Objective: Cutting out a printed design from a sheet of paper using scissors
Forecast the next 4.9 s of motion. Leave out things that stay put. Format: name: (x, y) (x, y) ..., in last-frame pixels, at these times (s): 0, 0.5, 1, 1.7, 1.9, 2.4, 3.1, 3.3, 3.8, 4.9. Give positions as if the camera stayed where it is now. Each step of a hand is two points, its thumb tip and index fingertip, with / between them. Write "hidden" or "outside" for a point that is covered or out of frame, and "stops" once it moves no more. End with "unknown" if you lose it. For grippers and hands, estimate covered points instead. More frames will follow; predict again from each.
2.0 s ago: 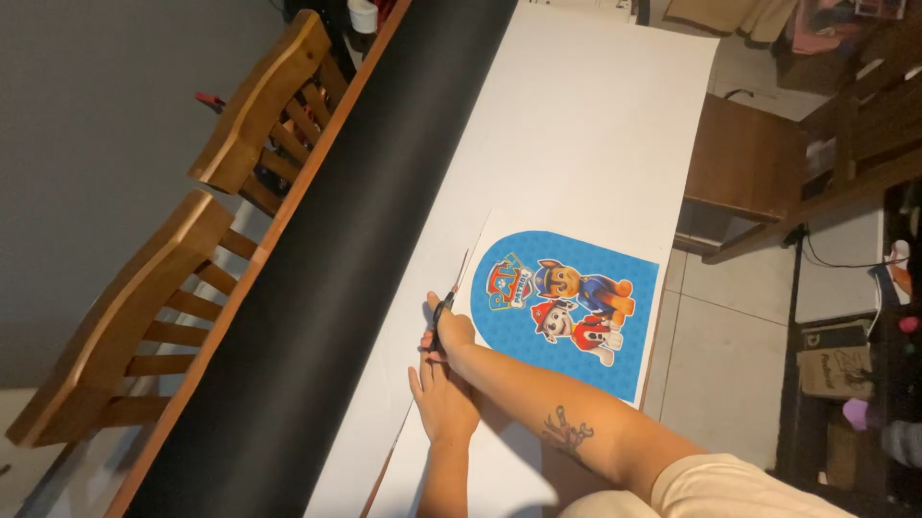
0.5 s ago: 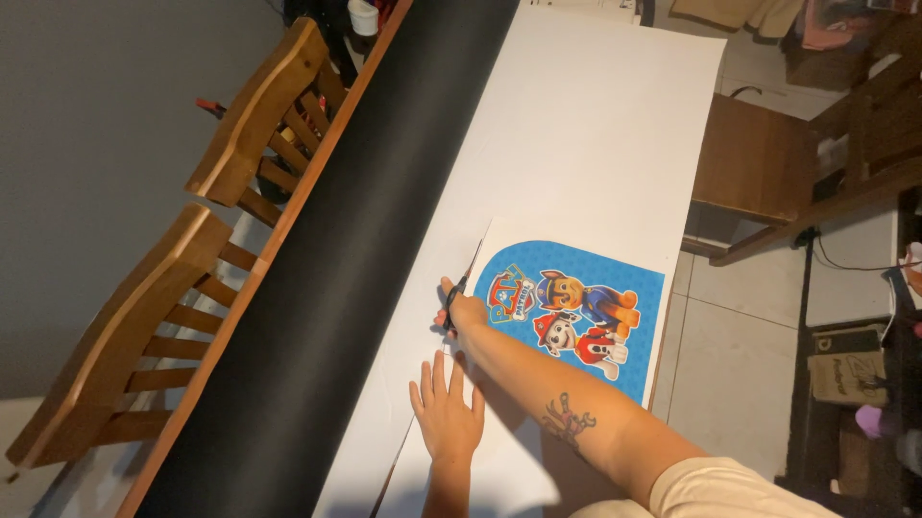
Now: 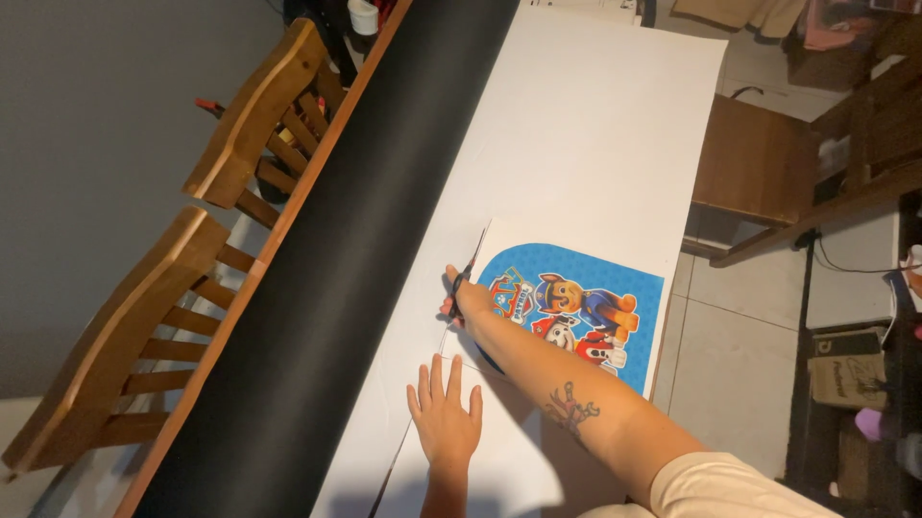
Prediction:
black-handled scissors: (464, 275) (467, 267) (470, 255) (476, 249) (475, 302) (574, 260) (577, 231) (581, 235) (579, 237) (590, 232)
Paw Patrol printed sheet: (569, 312) (569, 312) (569, 312) (569, 312) (569, 312) (544, 333) (555, 318) (557, 317) (553, 321) (563, 316)
left hand: (475, 388)/(457, 357) (474, 389)/(455, 359) (473, 391)/(455, 361) (470, 394)/(454, 364) (472, 396)/(454, 365) (503, 413)/(472, 413) (535, 378)/(539, 388) (536, 383)/(541, 392) (539, 384)/(548, 398) (536, 381)/(532, 403)
right hand: (449, 267)/(447, 296) (453, 259)/(449, 291) (456, 246)/(453, 275) (459, 243)/(459, 269) (457, 302)/(459, 328) (605, 276)/(599, 255) (600, 247)/(596, 244) (602, 249)/(603, 248) (603, 247)/(602, 249) (614, 240)/(614, 227)

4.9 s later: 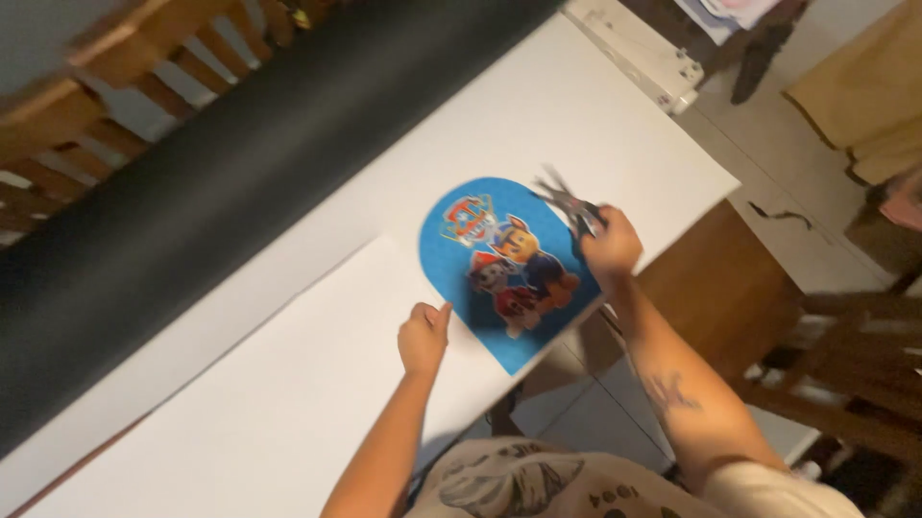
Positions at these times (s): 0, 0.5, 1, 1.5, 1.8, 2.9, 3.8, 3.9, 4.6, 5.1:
black-handled scissors: (572, 206) (359, 292) (346, 258) (351, 239) (356, 236) (382, 217) (400, 207) (401, 206) (412, 205) (416, 195)
left hand: (448, 307)/(435, 323) (364, 314)/(335, 261) (371, 288)/(336, 248) (356, 278)/(326, 250) (355, 281)/(327, 250) (356, 286)/(324, 255) (356, 282)/(323, 254) (355, 287)/(342, 258) (409, 279)/(393, 244) (408, 252)/(377, 217)
right hand: (589, 224)/(596, 213) (343, 274)/(338, 317) (330, 234)/(318, 272) (344, 221)/(326, 253) (348, 219)/(331, 249) (377, 197)/(362, 224) (391, 188)/(381, 209) (390, 189)/(381, 209) (394, 184)/(385, 213) (404, 179)/(394, 202)

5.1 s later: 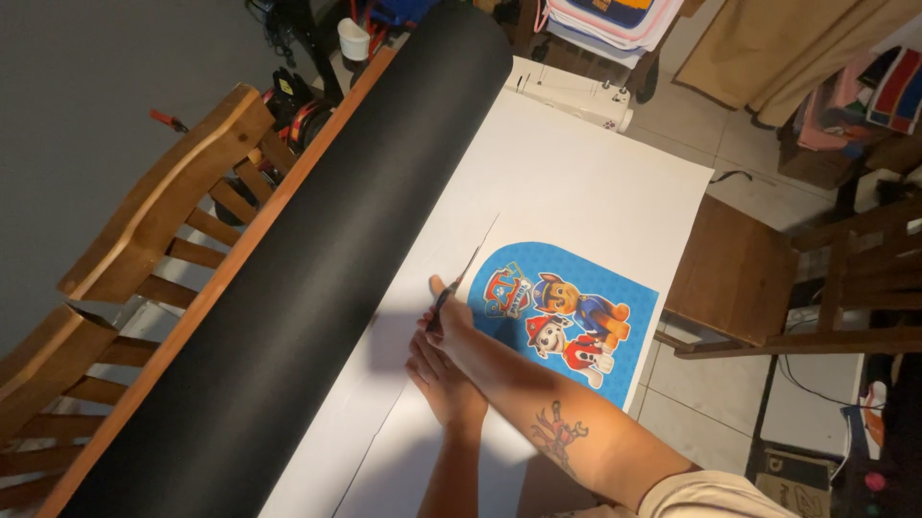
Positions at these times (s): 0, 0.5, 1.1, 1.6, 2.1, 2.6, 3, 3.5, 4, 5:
black-handled scissors: (449, 292) (458, 277) (468, 262) (471, 255) (475, 249) (481, 234) (483, 229) (487, 221) (493, 215) (500, 200)
left hand: (469, 350)/(430, 330) (459, 352)/(424, 334) (466, 360)/(427, 340) (464, 361)/(426, 343) (463, 369)/(426, 346) stops
right hand: (431, 281)/(433, 307) (441, 268)/(440, 294) (451, 249)/(451, 281) (453, 242)/(455, 272) (459, 236)/(456, 269) (466, 219)/(460, 252) (472, 213)/(466, 238) (477, 202)/(480, 230) (486, 196)/(472, 209) (500, 190)/(484, 187)

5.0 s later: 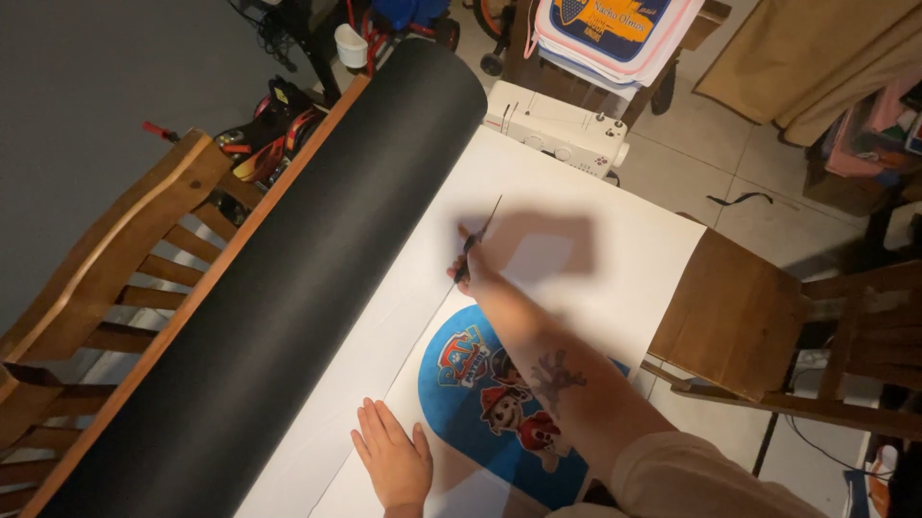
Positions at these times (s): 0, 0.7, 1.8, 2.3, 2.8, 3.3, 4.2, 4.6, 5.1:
black-handled scissors: (474, 240) (479, 236) (492, 214) (500, 206) (508, 197) (510, 188) (549, 162) (556, 304) (512, 385)
Paw Patrol printed sheet: (511, 393) (511, 393) (511, 393) (511, 393) (511, 393) (511, 393) (511, 393) (522, 403) (486, 460)
long white sheet: (447, 504) (447, 504) (447, 504) (447, 504) (447, 504) (447, 504) (447, 504) outside outside
left hand: (419, 420)/(381, 401) (418, 422)/(377, 405) (417, 426)/(375, 408) (417, 427)/(375, 409) (415, 431)/(375, 412) (415, 430)/(374, 412) (417, 429)/(380, 407) (425, 455)/(381, 448) outside
right hand: (473, 231)/(458, 225) (475, 227)/(464, 226) (477, 199)/(478, 208) (489, 199)/(486, 199) (491, 182)/(497, 201) (495, 172)/(504, 180) (538, 150)/(533, 173) (563, 320)/(565, 295) (531, 389)/(527, 382)

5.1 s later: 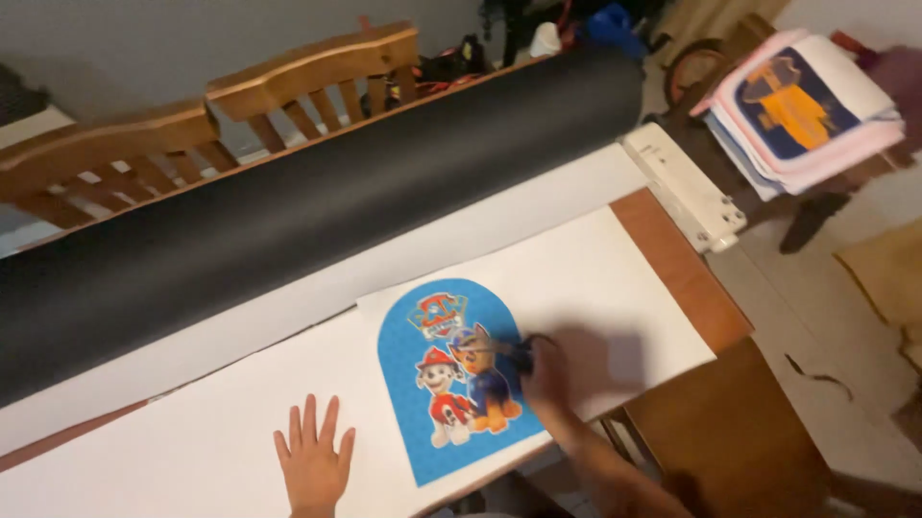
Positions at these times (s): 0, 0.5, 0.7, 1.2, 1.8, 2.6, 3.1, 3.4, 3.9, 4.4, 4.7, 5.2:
black-handled scissors: (511, 350) (571, 322) (604, 309) (586, 297) (583, 304) (598, 293) (599, 296) (620, 341) (565, 439) outside outside outside
Paw Patrol printed sheet: (460, 377) (489, 379) (508, 363) (512, 347) (512, 351) (512, 354) (508, 348) stops
long white sheet: (230, 446) outside stops
left hand: (351, 433)/(334, 399) (425, 412)/(412, 408) (438, 387)/(435, 383) (437, 384)/(436, 375) (442, 388)/(438, 385) (443, 393)/(440, 390) (445, 395)/(437, 389) (471, 413)/(448, 377) (440, 453)/(429, 414) (441, 461)/(428, 420) stops
right hand: (525, 363)/(525, 355) (560, 340)/(567, 339) (579, 324)/(589, 324) (600, 321)/(600, 302) (598, 323)/(598, 310) (596, 311)/(611, 318) (602, 316)/(603, 317) (603, 359)/(614, 358) outside outside outside outside

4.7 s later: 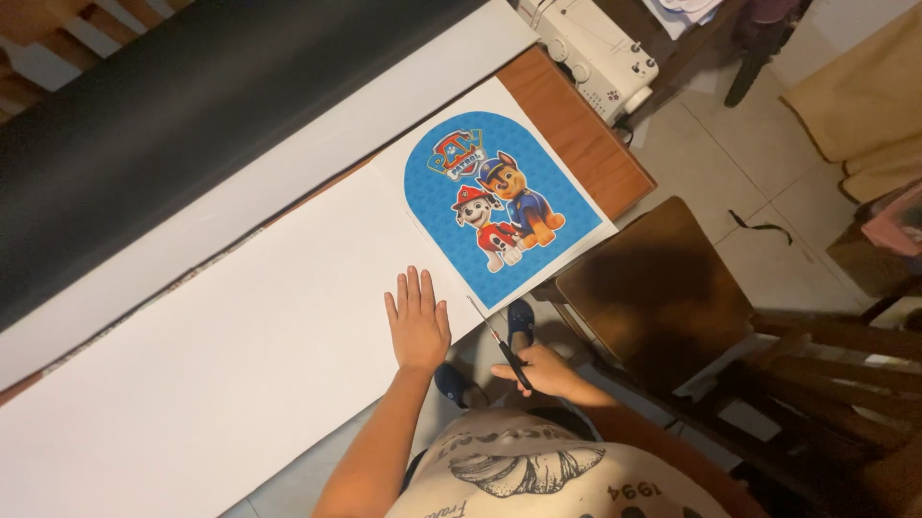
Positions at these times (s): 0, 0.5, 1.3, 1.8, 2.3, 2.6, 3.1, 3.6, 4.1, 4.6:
black-handled scissors: (504, 348) (499, 336) (488, 318) (482, 311) (480, 310) (485, 317) (470, 295) (466, 291) (458, 281) (443, 256)
left hand: (442, 302)/(426, 273) (443, 304)/(424, 273) (444, 303)/(423, 273) (442, 304)/(422, 273) (443, 305)/(421, 274) (442, 305)/(420, 276) (468, 329)/(462, 307) (491, 354)/(482, 320) (483, 356)/(484, 321) (483, 356)/(493, 307)
right hand: (490, 372)/(514, 382) (495, 362)/(511, 373) (496, 344)/(506, 361) (478, 332)/(489, 348) (481, 333)/(485, 344) (454, 334)/(487, 353) (467, 322)/(474, 328) (473, 316)/(477, 321) (429, 310)/(475, 309) (417, 270)/(460, 288)

